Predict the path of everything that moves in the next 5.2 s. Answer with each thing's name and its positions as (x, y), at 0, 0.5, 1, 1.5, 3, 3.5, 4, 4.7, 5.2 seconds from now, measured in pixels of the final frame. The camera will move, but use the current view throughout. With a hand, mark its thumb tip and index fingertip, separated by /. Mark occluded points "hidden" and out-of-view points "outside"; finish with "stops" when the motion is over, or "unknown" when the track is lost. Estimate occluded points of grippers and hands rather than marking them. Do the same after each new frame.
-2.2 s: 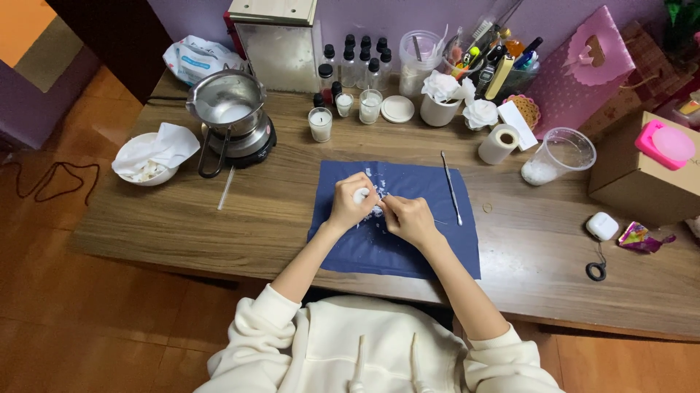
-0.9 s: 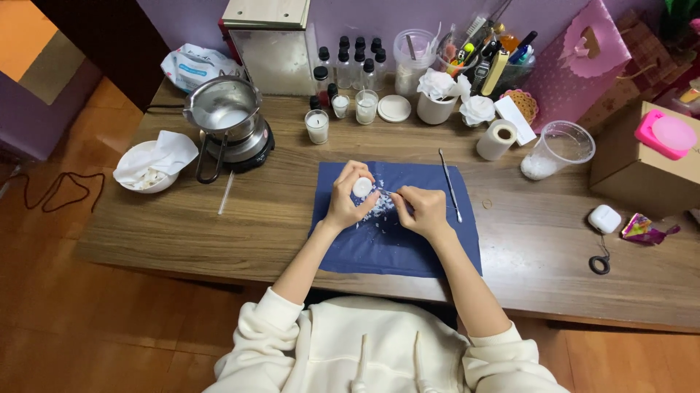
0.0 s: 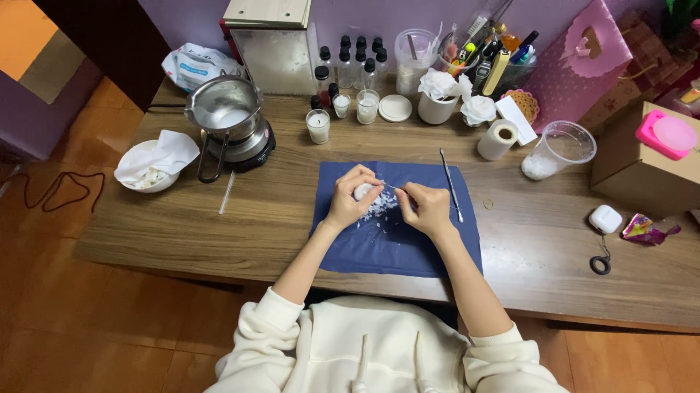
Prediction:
thin metal needle tool: (411, 193) (414, 196) (416, 206) (410, 210) (405, 212) (407, 207) (411, 204) (422, 197) (420, 200)
left hand: (381, 186)/(381, 185) (374, 192)/(379, 184) (380, 183)/(369, 192) (372, 183)/(363, 191) (380, 193)/(368, 200) (367, 204)/(384, 183) (367, 199)/(382, 175) (385, 195)/(385, 177) (385, 198)/(378, 198)
right hand: (398, 187)/(403, 199) (395, 189)/(401, 197) (386, 196)/(387, 195) (384, 197)/(383, 197) (379, 205)/(381, 212) (382, 199)/(382, 191) (387, 198)/(385, 196) (392, 188)/(395, 194) (389, 195)/(390, 198)

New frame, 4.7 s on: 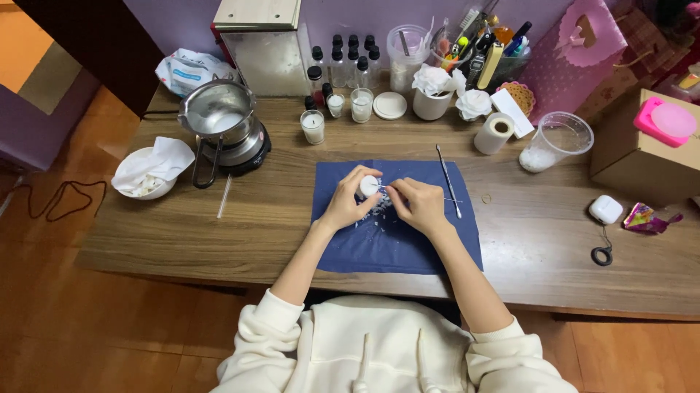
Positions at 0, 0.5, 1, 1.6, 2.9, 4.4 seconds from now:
small white wax candle: (369, 186) (362, 195) (358, 196) (356, 198) (362, 188) (352, 196)
thin metal needle tool: (419, 194) (417, 197) (415, 202) (408, 207) (415, 196) (404, 209)
left hand: (381, 194)/(381, 176) (382, 197)/(374, 196) (375, 184)/(369, 201) (369, 193)/(364, 203) (381, 192)/(373, 185) (362, 187)/(354, 198)
right hand: (388, 186)/(392, 192) (385, 193)/(387, 196) (386, 193)/(385, 198) (379, 200)/(379, 209) (390, 186)/(395, 197) (376, 201)/(377, 206)

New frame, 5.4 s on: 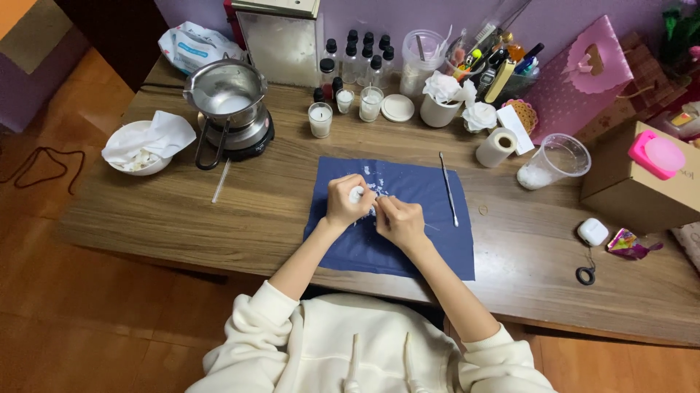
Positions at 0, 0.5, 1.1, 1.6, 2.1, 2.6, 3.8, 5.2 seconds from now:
small white wax candle: (355, 194) (355, 192) (356, 197) (363, 189) (368, 178) (368, 190) (356, 195) (364, 186)
thin metal needle tool: (404, 214) (400, 217) (402, 217) (414, 209) (428, 199) (422, 200) (407, 213) (416, 204)
left hand: (367, 188)/(360, 198) (365, 188)/(359, 197) (368, 192)/(362, 201) (385, 197)/(372, 186) (379, 185)/(377, 167) (383, 196)/(376, 176) (368, 195)/(359, 205) (368, 188)/(372, 186)
right hand: (381, 203)/(378, 206) (376, 204)/(379, 215) (372, 207)/(377, 220) (385, 198)/(395, 208) (386, 195)/(416, 208) (395, 186)/(399, 197) (380, 204)/(380, 211) (389, 190)/(389, 194)

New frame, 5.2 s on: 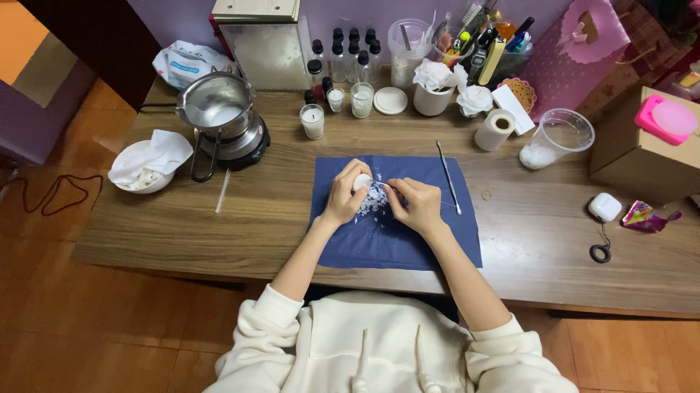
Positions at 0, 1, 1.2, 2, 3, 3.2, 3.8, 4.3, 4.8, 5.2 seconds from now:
small white wax candle: (362, 182) (361, 184) (359, 185) (360, 190) (366, 194) (365, 191) (364, 186) (366, 194) (367, 196) (365, 188)
left hand: (366, 184)/(370, 182) (380, 190)/(367, 183) (379, 183)/(364, 184) (385, 192)/(366, 192) (387, 193)/(372, 198) (386, 188)/(373, 193) (382, 175)/(375, 186) (390, 199)/(371, 196) (385, 200)/(372, 198) (384, 185)/(373, 190)
right hand: (387, 184)/(387, 189) (389, 187)/(388, 185) (387, 189)/(385, 187) (384, 195)/(390, 204) (386, 197)/(391, 211) (387, 194)/(392, 206) (383, 188)/(391, 204) (385, 201)/(394, 216) (386, 199)/(395, 214) (386, 192)/(394, 205)

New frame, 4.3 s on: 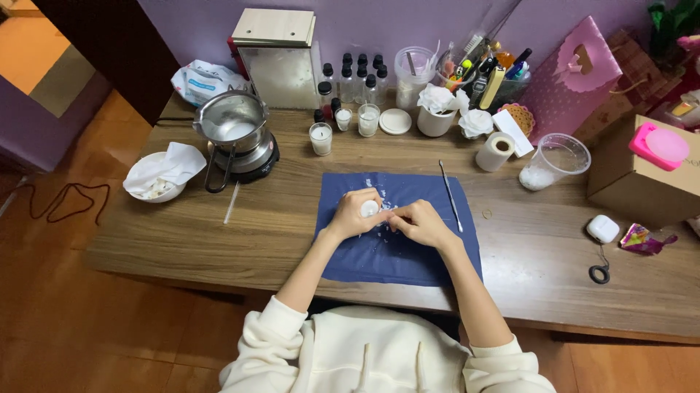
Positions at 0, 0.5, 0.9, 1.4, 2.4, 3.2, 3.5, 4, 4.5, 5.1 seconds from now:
left hand: (392, 214)/(374, 211) (388, 215)/(375, 213) (387, 201)/(376, 206) (388, 202)/(377, 208) (385, 205)/(378, 208) (385, 214)/(379, 216) (386, 205)/(379, 208) (381, 193)/(376, 198) stops
right hand: (387, 216)/(396, 231) (388, 214)/(397, 229) (388, 208)/(396, 220) (386, 209)/(396, 223) (386, 210)/(392, 222) (388, 215)/(396, 229) (387, 212)/(394, 223) (383, 206)/(391, 221) (380, 206)/(383, 220) (384, 203)/(389, 218)

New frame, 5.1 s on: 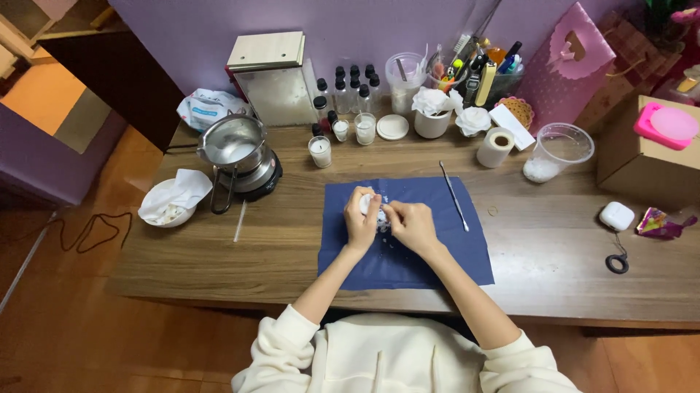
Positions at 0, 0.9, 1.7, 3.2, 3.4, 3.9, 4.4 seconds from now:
thin metal needle tool: (405, 214) (422, 207) (415, 208) (413, 202) (414, 210) (404, 220) (406, 219)
left hand: (377, 192)/(373, 199) (372, 196)/(373, 195) (372, 204)/(365, 194) (385, 207)/(379, 187) (387, 216)/(382, 190) (391, 227)/(375, 200) (389, 225)/(375, 201)
right hand: (384, 208)/(391, 222) (395, 206)/(403, 210) (397, 204)/(401, 206) (401, 196)/(399, 198) (396, 203)/(391, 199) (385, 214)/(383, 212) (380, 217)/(385, 213)

